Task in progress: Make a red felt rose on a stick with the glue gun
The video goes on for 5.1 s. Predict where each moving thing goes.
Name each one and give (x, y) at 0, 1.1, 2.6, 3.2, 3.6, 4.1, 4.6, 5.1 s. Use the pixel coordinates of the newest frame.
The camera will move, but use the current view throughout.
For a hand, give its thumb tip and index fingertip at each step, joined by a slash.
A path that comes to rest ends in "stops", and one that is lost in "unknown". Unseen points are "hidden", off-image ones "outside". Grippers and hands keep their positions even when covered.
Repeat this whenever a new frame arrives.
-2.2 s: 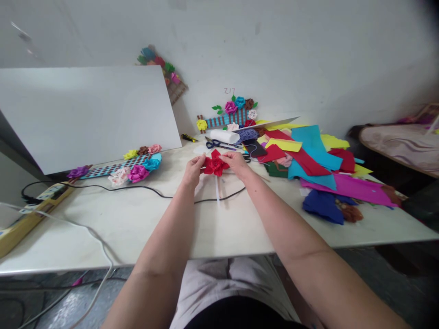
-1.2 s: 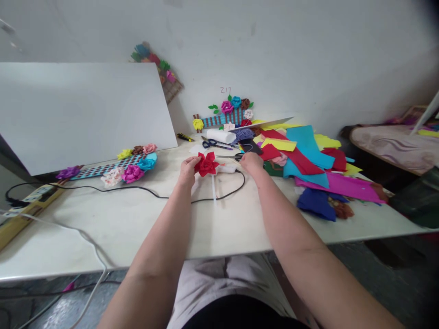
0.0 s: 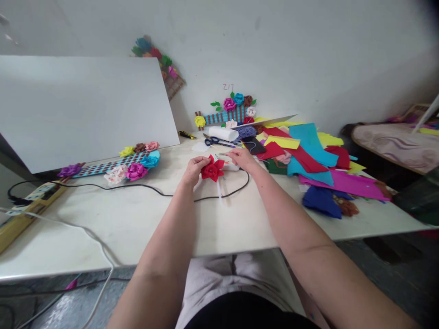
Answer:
thin wooden stick: (227, 155) (223, 160) (216, 161) stops
right hand: (227, 154)/(228, 161) (219, 162)/(215, 163) (219, 163)/(210, 160) (217, 163)/(210, 160) stops

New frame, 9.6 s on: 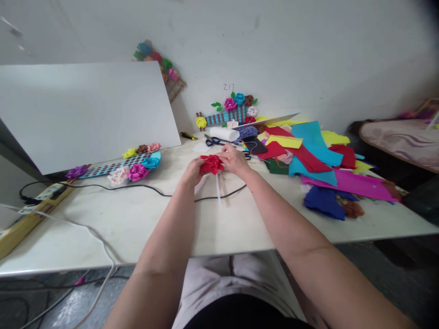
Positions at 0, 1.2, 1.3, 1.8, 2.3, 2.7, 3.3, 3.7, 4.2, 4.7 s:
red felt rose: (212, 164) (210, 167) (210, 167) (210, 167) (210, 167) (211, 168) (214, 172) stops
thin wooden stick: (217, 156) (215, 158) (215, 159) (217, 160) (217, 160) (220, 161) (231, 172) stops
right hand: (219, 157)/(215, 157) (216, 159)/(212, 159) (216, 159)/(212, 160) (217, 160)/(212, 161) (217, 159)/(212, 160) (221, 157)/(217, 159) (223, 167)/(223, 170) (223, 168)/(225, 170) (224, 168)/(218, 168) (219, 167)/(221, 170)

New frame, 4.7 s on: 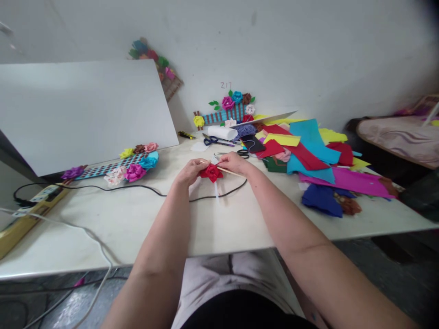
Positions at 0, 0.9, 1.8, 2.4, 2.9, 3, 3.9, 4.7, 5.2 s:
red felt rose: (212, 173) (207, 167) (207, 164) (205, 162) (204, 160) (203, 160) (201, 157) stops
thin wooden stick: (227, 171) (216, 159) (216, 159) (218, 159) (224, 156) (228, 155) hidden hidden hidden
white corded glue gun: (223, 168) (223, 168) (223, 168) (223, 168) (223, 168) (223, 168) (223, 168) (228, 146) (226, 131)
left hand: (211, 163)/(208, 166) (206, 155)/(204, 162) (209, 163)/(207, 159) (206, 160)/(201, 158) (204, 159)/(198, 156) (204, 158)/(198, 156) (203, 158)/(197, 155) stops
right hand: (217, 166)/(219, 169) (215, 161)/(209, 160) (216, 160)/(208, 158) (216, 159)/(208, 155) (222, 159)/(218, 158) (226, 157)/(223, 158) (236, 156)/(234, 153) (230, 159)/(232, 157) (228, 155)/(232, 159)

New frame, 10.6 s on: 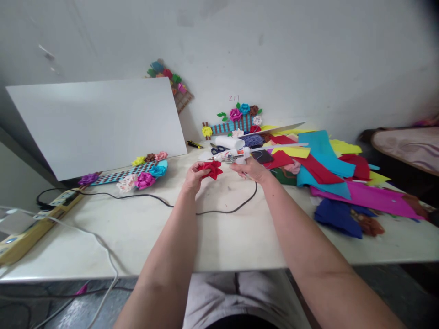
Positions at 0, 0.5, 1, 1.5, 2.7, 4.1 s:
red felt rose: (212, 169) (214, 170) (211, 169) (211, 170) (209, 169) (200, 165)
left hand: (210, 170)/(204, 167) (212, 171)/(207, 166) (209, 170)/(203, 167) (209, 170)/(203, 166) (208, 169)/(205, 162) (198, 164)/(194, 161)

